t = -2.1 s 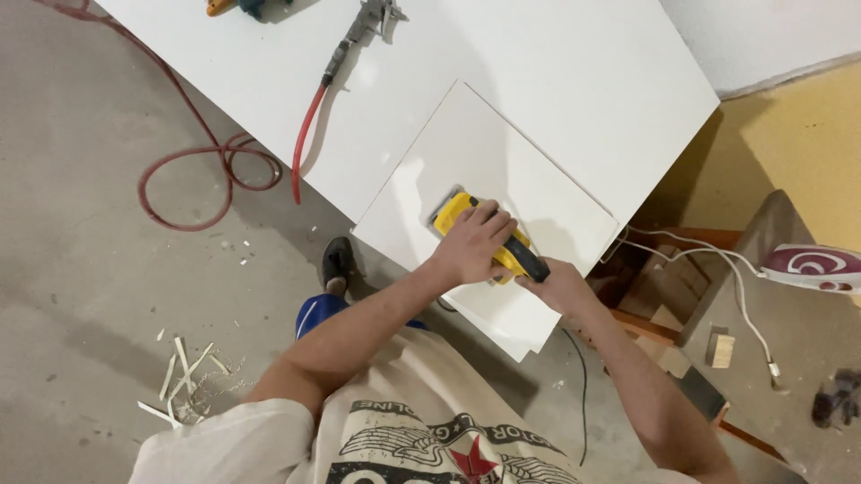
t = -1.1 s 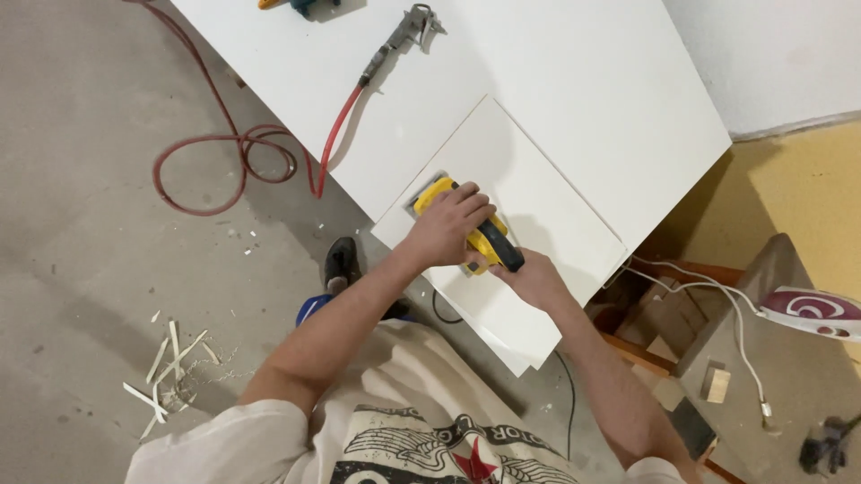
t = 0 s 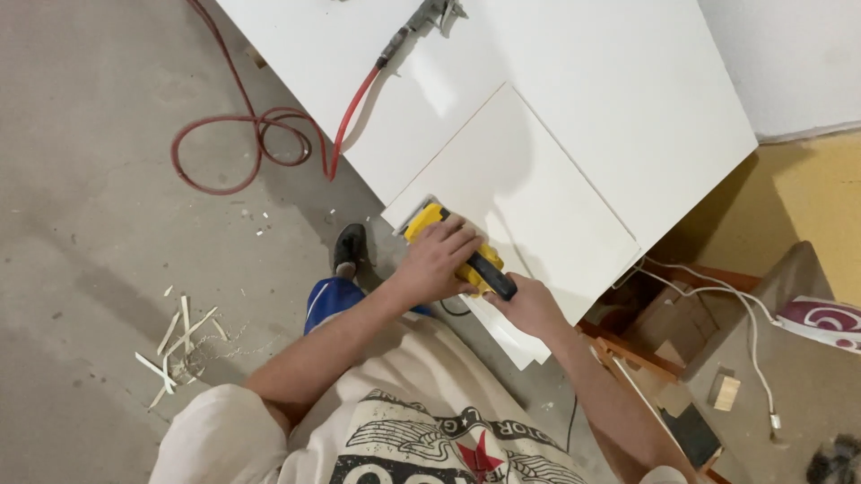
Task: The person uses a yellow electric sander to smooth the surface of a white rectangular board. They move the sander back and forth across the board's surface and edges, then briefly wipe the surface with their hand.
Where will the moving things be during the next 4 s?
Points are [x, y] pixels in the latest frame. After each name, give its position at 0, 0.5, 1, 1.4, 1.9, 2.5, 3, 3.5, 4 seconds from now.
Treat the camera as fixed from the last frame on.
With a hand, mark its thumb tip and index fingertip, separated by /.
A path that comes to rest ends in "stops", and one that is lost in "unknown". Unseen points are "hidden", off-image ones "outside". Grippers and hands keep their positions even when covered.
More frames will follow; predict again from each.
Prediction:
yellow electric sander: [455, 250] [492, 283] [491, 285] [493, 290] [484, 285] [479, 273] [474, 271] [497, 293] [509, 305]
left hand: [477, 298]/[483, 241] [514, 330]/[520, 281] [508, 331]/[518, 281] [517, 340]/[522, 290] [509, 334]/[514, 283] [495, 324]/[505, 271] [492, 318]/[500, 266] [523, 342]/[528, 292] [531, 351]/[541, 305]
right hand: [483, 300]/[505, 299] [519, 333]/[538, 335] [516, 335]/[532, 335] [515, 341]/[536, 347] [507, 335]/[530, 341] [502, 326]/[526, 328] [498, 321]/[524, 326] [519, 343]/[541, 346] [534, 355]/[554, 358]

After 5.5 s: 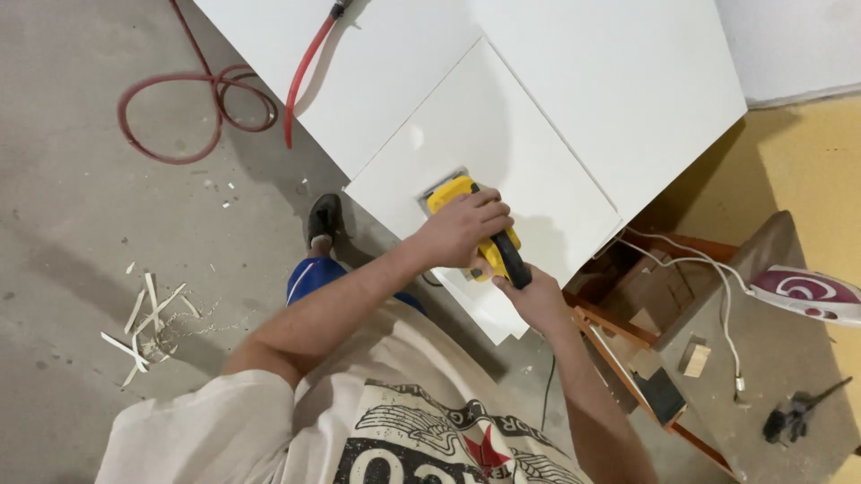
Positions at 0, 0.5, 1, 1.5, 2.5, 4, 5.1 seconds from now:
yellow electric sander: [474, 227] [477, 253] [474, 252] [485, 252] [491, 237] [485, 227] [510, 212]
left hand: [492, 284]/[509, 225] [502, 299]/[511, 251] [499, 303]/[505, 251] [504, 309]/[519, 253] [510, 291]/[525, 243] [496, 281]/[522, 234] [567, 198]/[538, 206]
right hand: [489, 279]/[509, 279] [498, 305]/[518, 307] [497, 302]/[517, 310] [503, 303]/[523, 308] [507, 286]/[523, 297] [494, 277]/[513, 290] [522, 262]/[527, 289]

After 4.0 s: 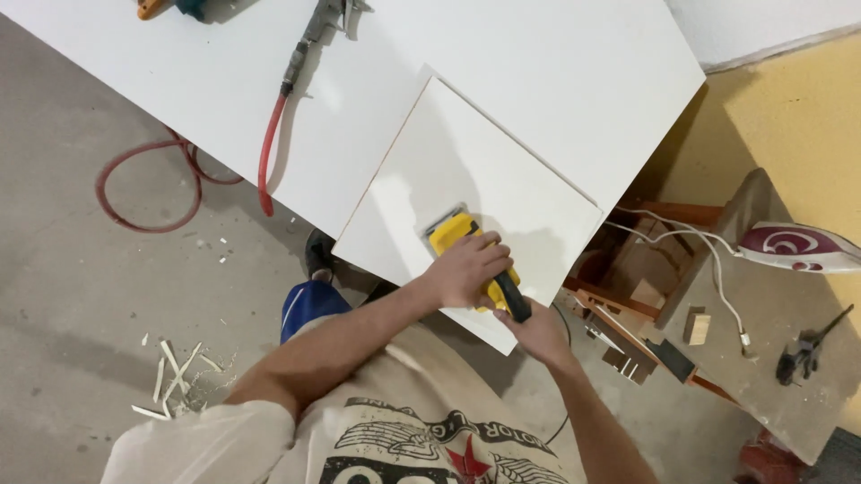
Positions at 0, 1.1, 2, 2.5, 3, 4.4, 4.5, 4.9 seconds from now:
yellow electric sander: [475, 263] [496, 248] [463, 239] [508, 226] [524, 200] [498, 140] [518, 161] [567, 209]
left hand: [494, 311]/[511, 264] [545, 228]/[521, 236] [503, 231]/[486, 237] [561, 210]/[540, 220] [576, 182]/[558, 189] [539, 109]/[520, 124] [561, 135]/[544, 145] [617, 194]/[598, 198]
right hand: [491, 314]/[512, 320] [515, 292]/[525, 315] [483, 294]/[502, 303] [522, 278]/[532, 302] [549, 245]/[562, 259] [528, 187]/[549, 190] [550, 204]/[566, 206] [588, 249]/[597, 255]

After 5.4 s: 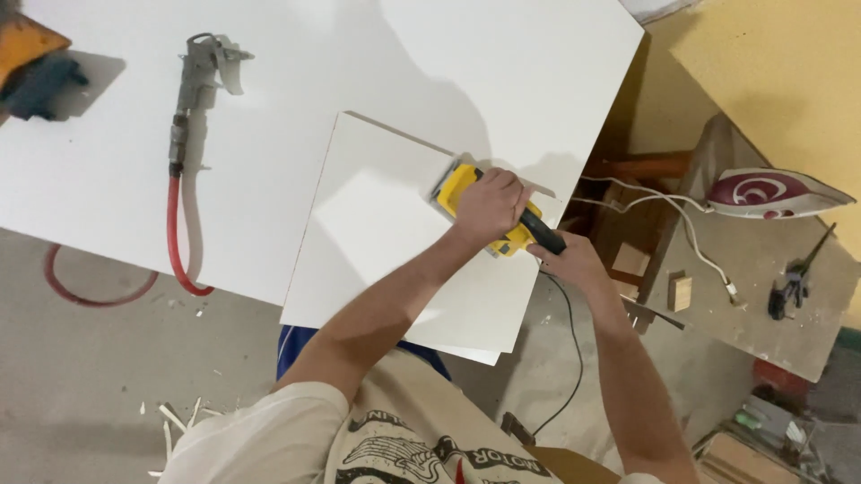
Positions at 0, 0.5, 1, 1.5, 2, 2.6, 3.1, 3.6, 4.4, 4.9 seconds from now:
yellow electric sander: [491, 210] [480, 197] [499, 218] [502, 209] [506, 210] [504, 279] [518, 270] [491, 279] [487, 278] [475, 289]
left hand: [532, 192]/[518, 193] [513, 174]/[500, 176] [544, 198]/[527, 198] [548, 185]/[529, 190] [555, 187]/[534, 193] [549, 273]/[531, 273] [568, 253]/[548, 257] [530, 272]/[513, 274] [489, 301]/[473, 256] [474, 309]/[453, 262]
right hand: [524, 251]/[539, 245] [512, 241]/[530, 239] [528, 259]/[546, 271] [528, 249]/[546, 268] [534, 249]/[550, 268] [529, 325]/[549, 329] [532, 310]/[547, 338] [524, 320]/[544, 331] [515, 294]/[528, 279] [509, 294]/[513, 288]

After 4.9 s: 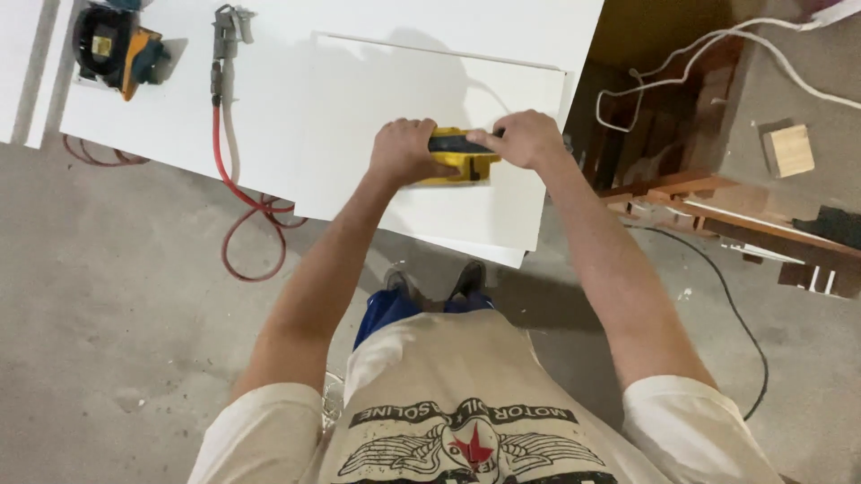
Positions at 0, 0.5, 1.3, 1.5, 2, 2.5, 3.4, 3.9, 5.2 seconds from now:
yellow electric sander: [449, 153] [409, 156] [365, 144] [374, 145] [381, 132] [410, 137] [382, 176] [372, 186] [380, 189]
left hand: [457, 179]/[430, 137] [419, 169]/[389, 140] [370, 156]/[337, 122] [386, 159]/[350, 135] [386, 144]/[354, 116] [414, 156]/[386, 119] [380, 160]/[366, 147] [367, 153]/[354, 159] [368, 158]/[364, 165]
right hand: [468, 136]/[497, 150] [425, 122]/[461, 148] [376, 100]/[415, 132] [388, 98]/[422, 127] [396, 86]/[430, 119] [432, 98]/[461, 133] [406, 161]/[427, 189] [398, 177]/[418, 201] [412, 171]/[432, 196]

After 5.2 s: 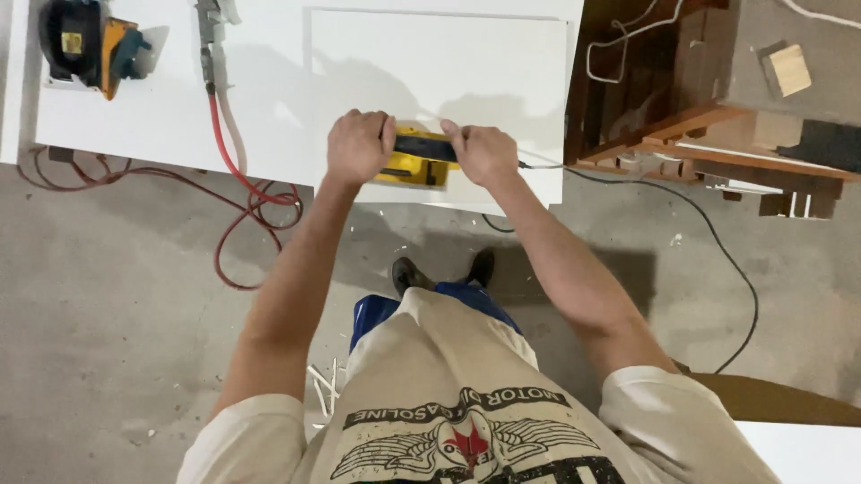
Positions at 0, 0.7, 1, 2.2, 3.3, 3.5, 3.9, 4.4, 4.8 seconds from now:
yellow electric sander: [408, 153] [440, 169] [446, 166] [514, 171] [554, 155] [560, 106] [560, 123] [554, 13] [548, 18]
left hand: [393, 122]/[386, 131] [424, 143]/[416, 148] [429, 135]/[421, 143] [506, 144]/[495, 150] [551, 133]/[539, 137] [551, 72]/[533, 94] [553, 92]/[537, 105] outside outside
right hand: [443, 127]/[459, 155] [475, 147]/[486, 172] [486, 142]/[494, 170] [565, 140]/[569, 169] [599, 124]/[606, 152] [607, 73]/[608, 110] [605, 90]/[601, 122] outside outside/[602, 2]

